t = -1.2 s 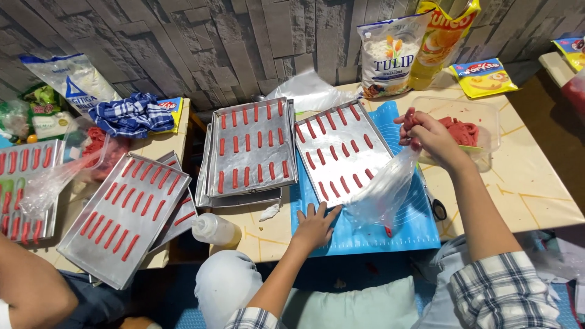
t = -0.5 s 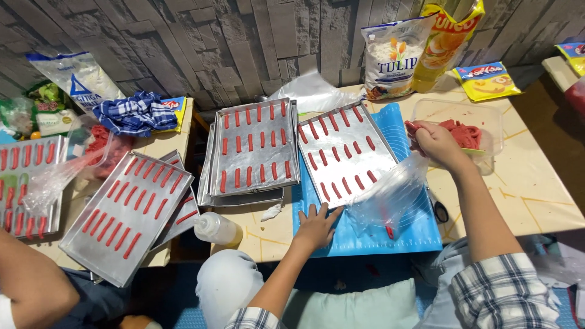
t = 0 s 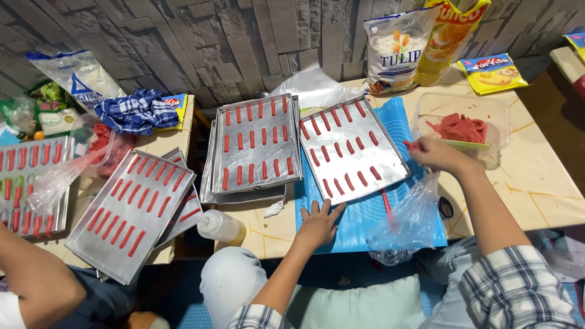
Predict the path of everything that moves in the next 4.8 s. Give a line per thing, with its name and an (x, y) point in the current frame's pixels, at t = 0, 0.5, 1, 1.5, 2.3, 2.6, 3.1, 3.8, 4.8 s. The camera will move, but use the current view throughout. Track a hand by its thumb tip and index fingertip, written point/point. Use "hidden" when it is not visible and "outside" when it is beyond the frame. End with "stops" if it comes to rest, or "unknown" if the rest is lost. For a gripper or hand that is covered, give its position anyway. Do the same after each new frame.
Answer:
clear plastic piping bag with red dough: (416, 203) (419, 219) (418, 220) (419, 223) stops
right hand: (412, 154)/(415, 153) (392, 172)/(400, 172) (390, 171)/(398, 175) (392, 173)/(399, 176) (397, 169)/(400, 166) (394, 169)/(394, 165) (392, 167)/(395, 164) (389, 169)/(389, 166) (391, 173)/(397, 172)

